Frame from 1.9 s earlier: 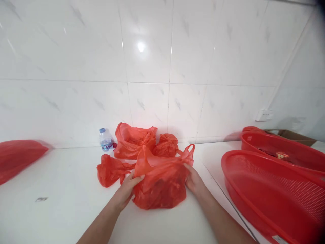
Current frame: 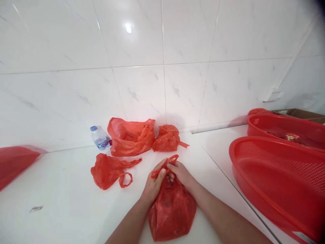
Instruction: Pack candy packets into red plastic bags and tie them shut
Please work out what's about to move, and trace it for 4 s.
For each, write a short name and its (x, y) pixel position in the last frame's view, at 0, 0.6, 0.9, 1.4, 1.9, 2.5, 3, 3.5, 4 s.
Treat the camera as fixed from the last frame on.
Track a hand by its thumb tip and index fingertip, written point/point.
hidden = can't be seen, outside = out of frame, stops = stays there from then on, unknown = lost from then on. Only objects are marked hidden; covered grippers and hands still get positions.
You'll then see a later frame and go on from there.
red plastic bag: (171, 207) (169, 205) (168, 202) (171, 197) (172, 194) (167, 172) (174, 190) (60, 188) (26, 215)
left hand: (167, 171)/(166, 160) (160, 165)/(160, 161) (159, 166)/(157, 165) (162, 167)/(161, 168) (156, 165)/(156, 166) (150, 164)/(145, 156) (161, 190)/(163, 189) (52, 200)/(56, 200) (84, 189)/(72, 181)
right hand: (168, 163)/(168, 167) (166, 173)/(164, 164) (167, 171)/(167, 168) (173, 164)/(169, 160) (181, 160)/(179, 157) (188, 155)/(189, 158) stops

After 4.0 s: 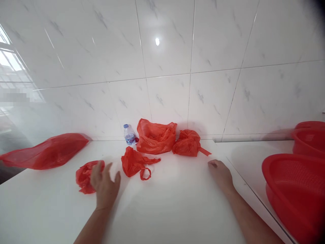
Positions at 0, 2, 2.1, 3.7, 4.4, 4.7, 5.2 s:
red plastic bag: (135, 163) (174, 176) (174, 179) (178, 183) (170, 177) (170, 175) (169, 173)
left hand: (119, 171)/(112, 163) (164, 184)/(158, 170) (169, 190)/(161, 168) (160, 181)/(160, 171) (155, 176)/(158, 181) (145, 171)/(151, 169) (160, 188)/(160, 180)
right hand: (211, 164)/(208, 165) (183, 169)/(183, 171) unknown

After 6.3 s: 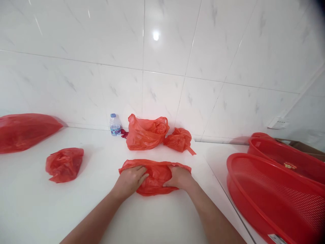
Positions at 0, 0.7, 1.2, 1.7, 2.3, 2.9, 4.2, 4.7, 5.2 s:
red plastic bag: (155, 176) (161, 177) (155, 180) (157, 180) (150, 170) (153, 174) (154, 174) (156, 177) (160, 178)
right hand: (164, 188)/(166, 170) (162, 176)/(160, 168) (159, 183)/(157, 167) (163, 171)/(160, 165) (167, 177)/(161, 174) (281, 208)/(285, 192) unknown

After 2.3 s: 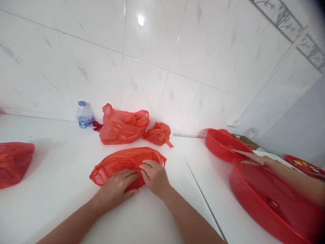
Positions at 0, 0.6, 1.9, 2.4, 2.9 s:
red plastic bag: (127, 165) (130, 169) (131, 169) (133, 171) (137, 172)
left hand: (136, 189)/(141, 178) (138, 192)/(144, 182) (138, 190)/(147, 179) (117, 168)/(108, 152) (114, 166)/(106, 157)
right hand: (144, 170)/(139, 168) (230, 184)/(233, 173) unknown

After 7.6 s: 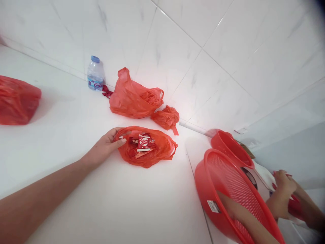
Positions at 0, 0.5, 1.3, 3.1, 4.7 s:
red plastic bag: (146, 146) (144, 146) (144, 146) (145, 136) (149, 142)
small red candy packet: hidden (234, 166) (152, 146) hidden hidden
left hand: (127, 138)/(130, 131) (126, 139)/(127, 128) (127, 142)/(128, 128) (135, 131)/(134, 121) (140, 124)/(141, 121)

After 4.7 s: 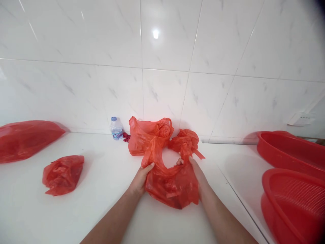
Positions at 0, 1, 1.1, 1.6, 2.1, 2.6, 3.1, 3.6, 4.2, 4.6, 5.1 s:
red plastic bag: (171, 182) (175, 197) (175, 197) (176, 195) (175, 194) (177, 195) (184, 191) (187, 187) (189, 194) (133, 178) (68, 176)
left hand: (156, 163)/(157, 158) (168, 172)/(166, 165) (167, 174)/(162, 160) (162, 166)/(164, 168) (162, 166)/(161, 171) (170, 176)/(168, 178) (173, 185)/(172, 191) (201, 231)/(202, 211) (168, 195)/(179, 180) (114, 178)/(119, 169) (85, 169)/(66, 160)
right hand: (188, 157)/(184, 162) (171, 166)/(170, 169) (172, 164)/(172, 168) (173, 166)/(171, 166) (171, 174)/(170, 161) (177, 170)/(173, 166) (186, 163)/(183, 159) (190, 159)/(189, 156) (189, 160)/(186, 160) (187, 162)/(186, 161) (187, 163)/(185, 162)

